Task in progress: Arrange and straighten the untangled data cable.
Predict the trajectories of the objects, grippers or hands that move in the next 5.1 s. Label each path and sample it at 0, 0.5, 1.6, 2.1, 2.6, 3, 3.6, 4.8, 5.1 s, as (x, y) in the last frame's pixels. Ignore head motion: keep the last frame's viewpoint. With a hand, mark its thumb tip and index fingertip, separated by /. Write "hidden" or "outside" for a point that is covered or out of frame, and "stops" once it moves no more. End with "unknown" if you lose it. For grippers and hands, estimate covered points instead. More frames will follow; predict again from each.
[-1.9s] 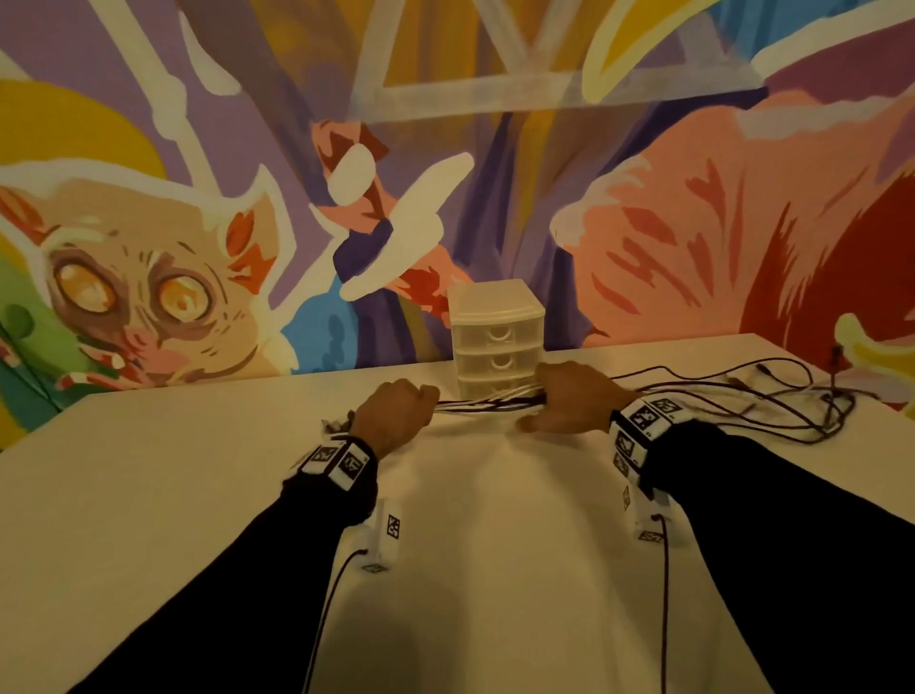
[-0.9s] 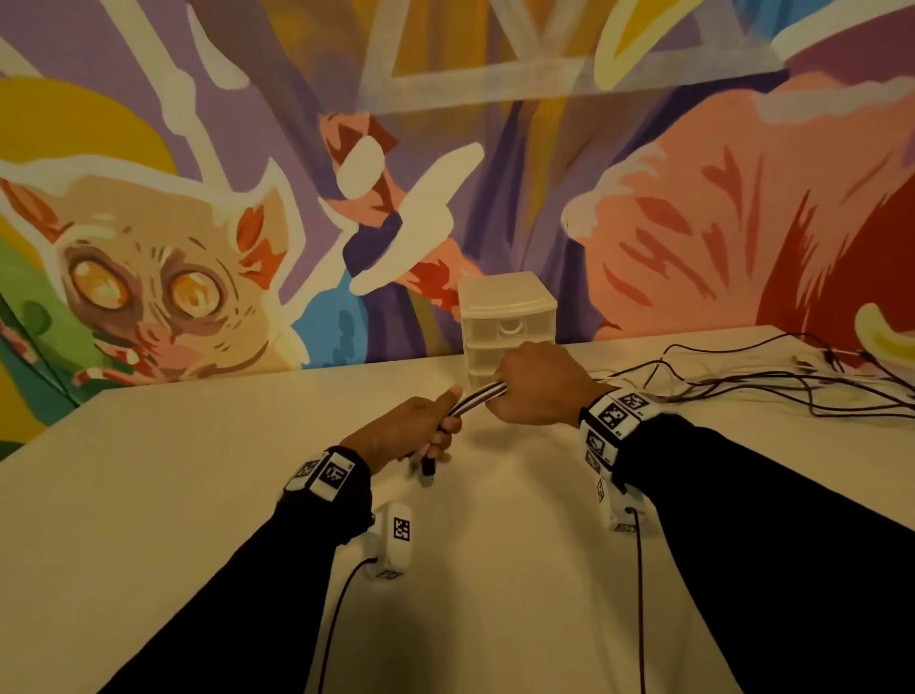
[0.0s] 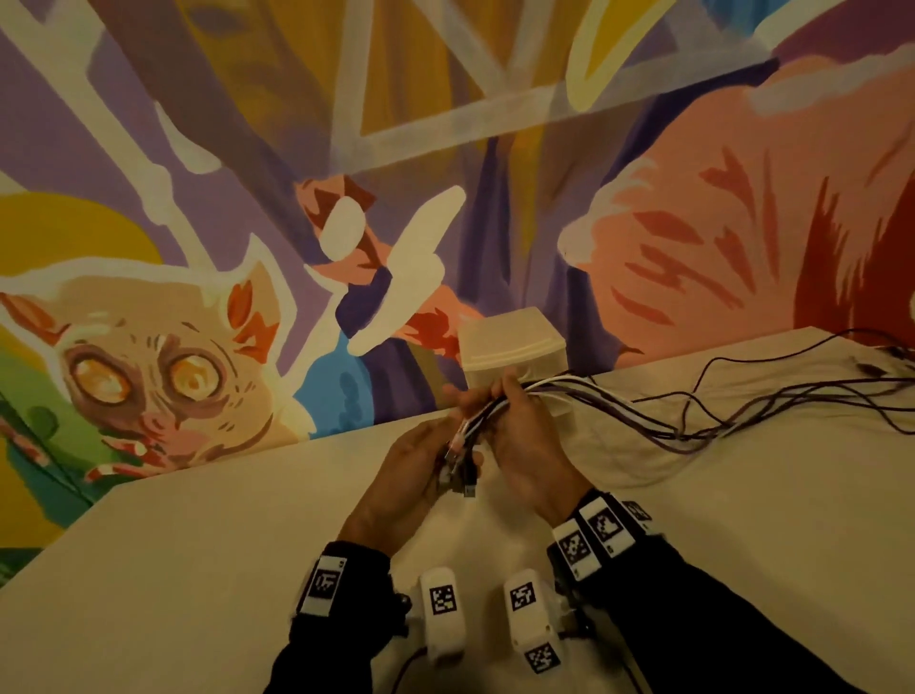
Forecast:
bundle of black and white data cables: (586, 393) (603, 339) (599, 340) (577, 336) (560, 339) (589, 324) (569, 381) (473, 503) (492, 518)
left hand: (455, 412)/(478, 426) (401, 315)/(457, 333) (390, 319)/(451, 313) (394, 305)/(440, 295) (407, 314)/(437, 313) (402, 318)/(454, 312) (384, 289)/(457, 309) (424, 355)/(428, 402) (453, 386)/(483, 413)
right hand: (510, 371)/(471, 396) (518, 276)/(524, 323) (482, 278)/(485, 303) (474, 256)/(459, 332) (435, 282)/(408, 277) (469, 282)/(449, 259) (418, 418)/(460, 415) (452, 355)/(467, 395) (493, 378)/(493, 417)

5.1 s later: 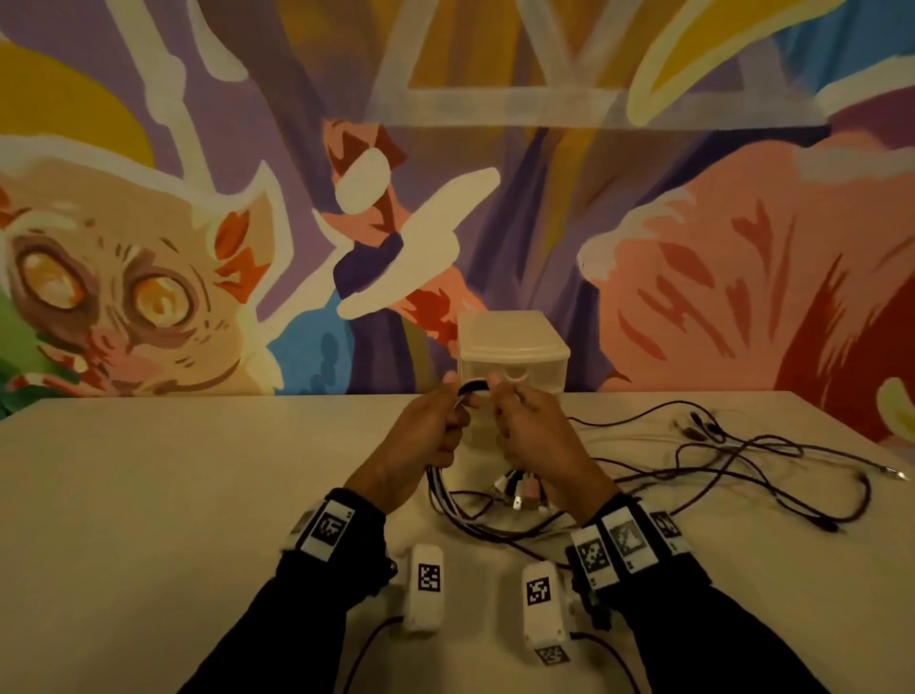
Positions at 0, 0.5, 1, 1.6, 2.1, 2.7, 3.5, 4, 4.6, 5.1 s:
bundle of black and white data cables: (465, 518) (465, 527) (504, 466) (490, 485) (503, 477) (535, 489) (509, 449) (515, 442) (532, 446) (579, 446)
left hand: (451, 372)/(476, 407) (464, 391)/(470, 437) (463, 389)/(472, 425) (463, 384)/(482, 422) (482, 375)/(500, 422) (536, 397)/(537, 445) (537, 387)/(540, 368) (535, 377)/(545, 365) (558, 375)/(566, 363) (541, 433)/(535, 333)
right hand: (495, 373)/(488, 414) (508, 405)/(507, 441) (492, 425)/(478, 448) (531, 378)/(512, 404) (558, 368)/(523, 376) (539, 373)/(512, 396) (502, 393)/(504, 414) (493, 422)/(468, 456) (509, 405)/(495, 397) (581, 341)/(613, 389)

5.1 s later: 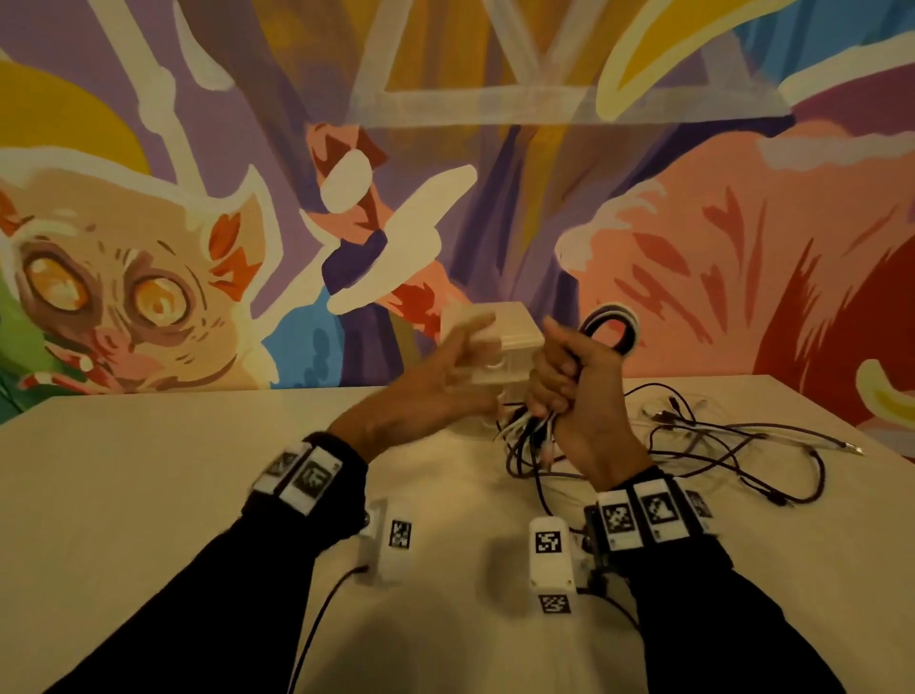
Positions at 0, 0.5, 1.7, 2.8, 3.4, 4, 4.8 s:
bundle of black and white data cables: (540, 422) (558, 389) (555, 417) (523, 437) (517, 429) (497, 434) (489, 421)
left hand: (506, 411)/(501, 319) (539, 413)/(558, 395) (533, 402)/(511, 451) (512, 393)/(497, 413) (493, 411)/(489, 353) (487, 385)/(501, 371) (474, 388)/(477, 377)
right hand: (542, 326)/(570, 369) (619, 285)/(633, 338) (610, 326)/(600, 364) (557, 333)/(476, 409) (504, 455)/(493, 432) (451, 452)/(439, 453) (519, 349)/(491, 436)

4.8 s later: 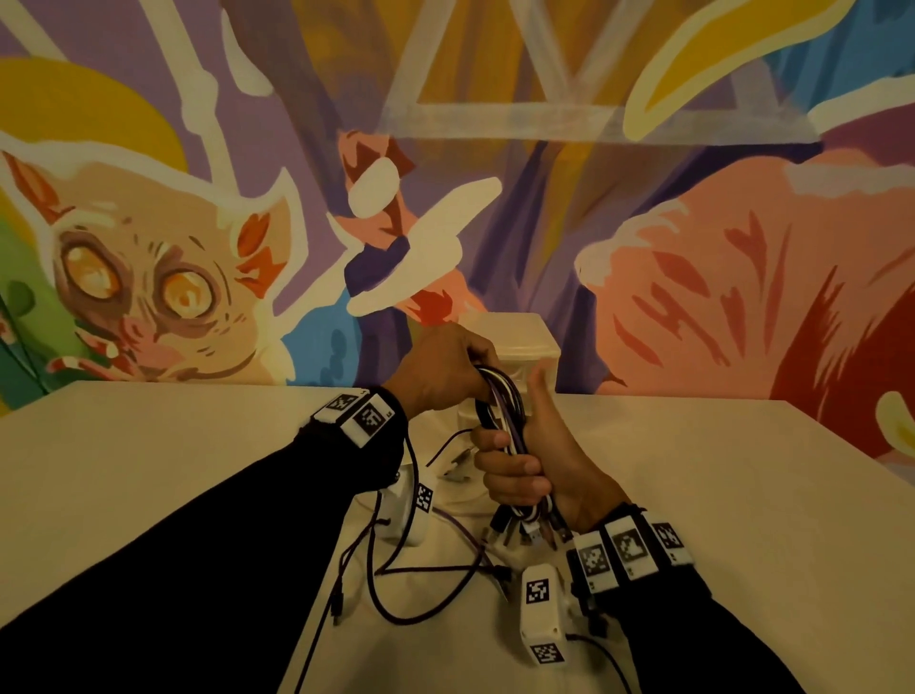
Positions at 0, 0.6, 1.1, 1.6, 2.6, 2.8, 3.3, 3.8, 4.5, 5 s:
bundle of black and white data cables: (503, 429) (501, 421) (513, 423) (525, 422) (569, 372) (543, 427) (535, 431) (536, 439) (527, 449) (544, 460)
left hand: (489, 396)/(493, 386) (458, 359)/(443, 397) (466, 368)/(485, 376) (511, 373)/(518, 400) (498, 319)/(459, 348) (470, 436)/(462, 442) (487, 453)/(492, 472) (499, 430)/(472, 484) (505, 441)/(475, 488) (503, 454)/(465, 492)
right hand: (537, 360)/(505, 444) (522, 378)/(514, 453) (528, 364)/(491, 430) (539, 368)/(514, 424) (594, 358)/(568, 393) (570, 387)/(547, 419) (553, 389)/(524, 412) (546, 386)/(511, 408) (552, 392)/(505, 401) (581, 406)/(571, 428)

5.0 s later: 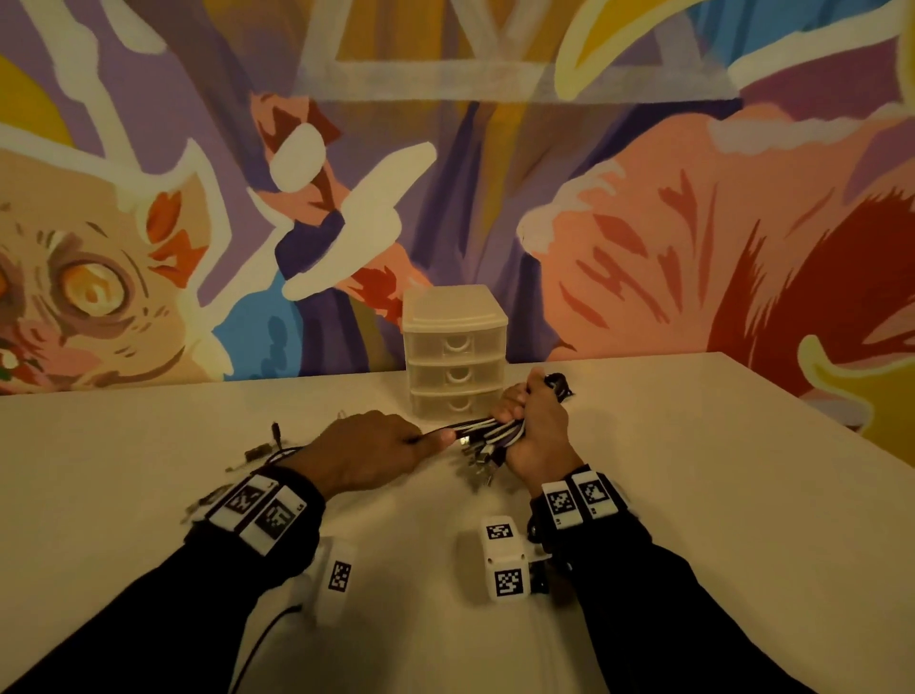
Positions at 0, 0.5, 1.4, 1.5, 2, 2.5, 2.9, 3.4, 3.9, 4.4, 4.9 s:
bundle of black and white data cables: (497, 429) (522, 426) (473, 432) (474, 433) (466, 436) (455, 438) (448, 429) (429, 428) (451, 439) (452, 451) (432, 447)
left hand: (454, 427)/(420, 471) (463, 433)/(450, 440) (465, 383)/(446, 373) (446, 409)/(446, 371) (442, 396)/(460, 373) (445, 378)/(456, 364) (430, 376)/(443, 365) (418, 370)/(438, 369) (431, 393)/(443, 387) (407, 392)/(415, 396) (400, 379)/(404, 388)
right hand: (531, 373)/(522, 394) (578, 353)/(568, 371) (440, 447)/(423, 429) (443, 442)/(427, 422) (436, 446)/(424, 420) (422, 451)/(398, 422) (436, 445)/(396, 410) (401, 466)/(386, 415) (460, 353)/(387, 421) (398, 434)/(373, 447) (392, 437)/(378, 440)

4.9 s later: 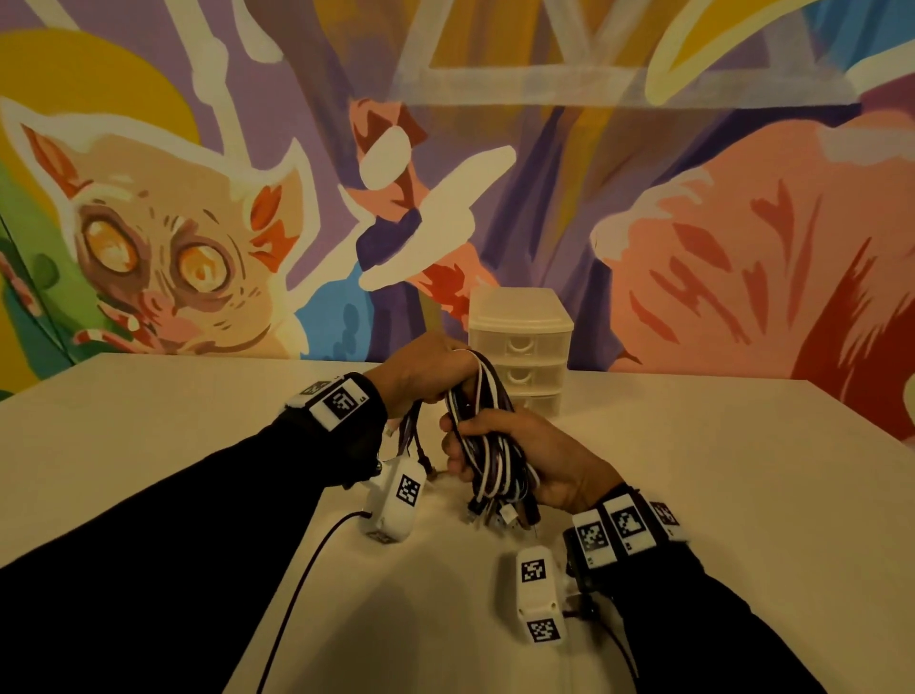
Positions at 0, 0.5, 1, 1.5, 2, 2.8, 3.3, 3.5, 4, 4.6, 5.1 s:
bundle of black and white data cables: (490, 441) (491, 421) (499, 403) (545, 387) (528, 403) (546, 419) (560, 426) (556, 426) (558, 437) (541, 441) (542, 430)
left hand: (464, 373)/(467, 381) (473, 411)/(469, 408) (481, 345)/(439, 382) (504, 336)/(520, 384) (504, 362)/(507, 416) (509, 441)/(508, 423) (522, 441)/(527, 414) (526, 436)/(521, 435) (531, 438)/(514, 433) (534, 391)/(533, 383) (515, 362)/(527, 359)
right hand: (454, 426)/(440, 428) (449, 454)/(476, 449) (465, 397)/(487, 435) (544, 345)/(520, 392) (504, 360)/(503, 393) (540, 363)/(534, 397) (561, 385)/(561, 395) (553, 388)/(553, 396) (545, 363)/(536, 394) (526, 371)/(508, 400) (504, 388)/(499, 386)

